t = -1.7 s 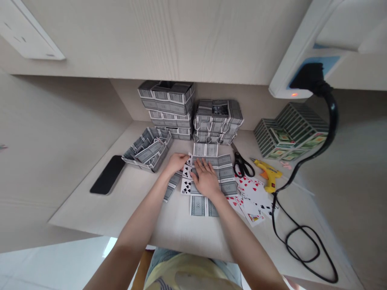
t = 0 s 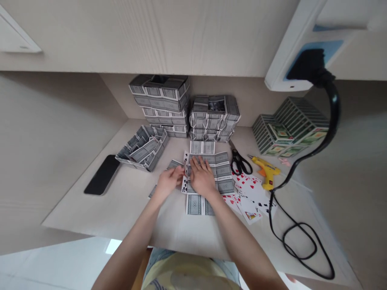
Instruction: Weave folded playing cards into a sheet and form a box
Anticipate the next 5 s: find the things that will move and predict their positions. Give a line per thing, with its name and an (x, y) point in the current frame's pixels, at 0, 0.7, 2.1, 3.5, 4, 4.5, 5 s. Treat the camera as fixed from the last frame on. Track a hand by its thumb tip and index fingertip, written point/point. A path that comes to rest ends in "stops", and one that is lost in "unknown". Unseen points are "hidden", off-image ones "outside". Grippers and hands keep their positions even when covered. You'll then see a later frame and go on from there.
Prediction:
strip of three folded playing cards: (164, 177) (164, 177) (168, 183) (175, 167) stops
right hand: (192, 172)/(191, 160) (191, 171)/(190, 160) (191, 171)/(189, 161) (190, 171)/(189, 161) (189, 172)/(186, 162) (186, 174)/(186, 163) (188, 172)/(185, 168)

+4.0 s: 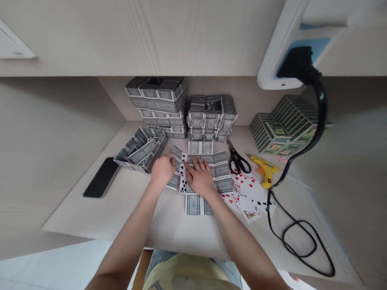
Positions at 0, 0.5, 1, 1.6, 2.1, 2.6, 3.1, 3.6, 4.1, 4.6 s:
right hand: (187, 173)/(185, 163) (184, 174)/(184, 163) (186, 173)/(183, 168) (177, 199)/(183, 167) (179, 193)/(184, 167) stops

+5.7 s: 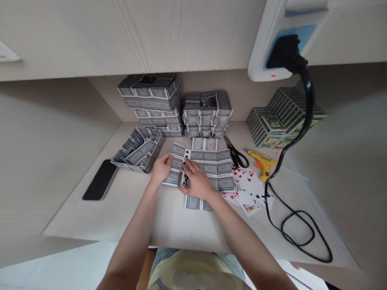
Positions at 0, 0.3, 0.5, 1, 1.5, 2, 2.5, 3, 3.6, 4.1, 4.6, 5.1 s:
left hand: (174, 156)/(174, 150) (175, 157)/(176, 150) (175, 156)/(176, 151) (176, 157)/(177, 151) (178, 157)/(178, 151) (179, 158)/(179, 150) (179, 156)/(178, 152) (186, 153)/(185, 152) (188, 158)/(185, 152) (187, 154)/(184, 149) (186, 154)/(183, 151) (188, 154)/(187, 152)
right hand: (180, 188)/(182, 165) (179, 188)/(183, 165) (178, 189)/(184, 164) (188, 169)/(194, 157) (189, 169)/(191, 158) (188, 169)/(189, 159) (189, 168)/(190, 158) (189, 168)/(191, 157) (189, 168)/(191, 157) (191, 167)/(190, 159) stops

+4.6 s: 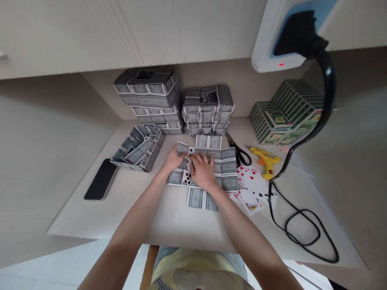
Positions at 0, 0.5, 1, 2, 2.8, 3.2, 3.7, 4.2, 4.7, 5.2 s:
left hand: (186, 152)/(184, 149) (188, 152)/(187, 150) (191, 150)/(190, 148) (189, 145)/(191, 145) (189, 143)/(193, 145) (187, 144)/(191, 145) (187, 143)/(190, 147) (191, 143)/(192, 146) (183, 166)/(182, 161) (181, 165)/(180, 159)

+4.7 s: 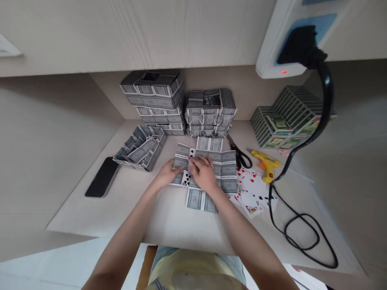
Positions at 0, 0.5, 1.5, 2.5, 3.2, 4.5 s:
left hand: (185, 167)/(184, 161) (182, 166)/(181, 159) (180, 162)/(180, 155) (180, 162)/(181, 153) (180, 163)/(179, 152) (184, 158)/(183, 159)
right hand: (190, 166)/(189, 159) (182, 189)/(183, 173) (184, 191)/(183, 172) (183, 186)/(184, 172) (181, 186)/(181, 180) (195, 171)/(198, 158)

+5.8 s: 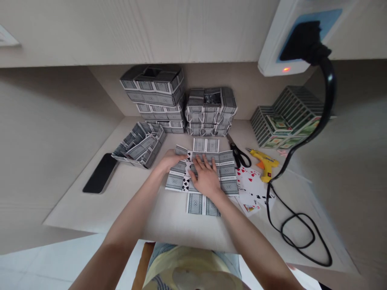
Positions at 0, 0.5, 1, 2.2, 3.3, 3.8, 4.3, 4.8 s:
strip of three folded playing cards: (177, 168) (178, 168) (178, 169) (182, 167) (181, 171) (185, 174) (181, 174) (180, 173)
left hand: (189, 157)/(187, 157) (190, 155)/(188, 157) (185, 150)/(182, 152) (186, 164)/(181, 162) (181, 159)/(179, 158) (186, 160)/(184, 156) (184, 149)/(185, 145) (185, 149)/(187, 146)
right hand: (191, 171)/(193, 159) (191, 172)/(193, 159) (192, 171)/(193, 159) (194, 169)/(194, 157) (194, 170)/(198, 158) (191, 173)/(194, 159) (225, 159)/(228, 148) (222, 159)/(221, 160)

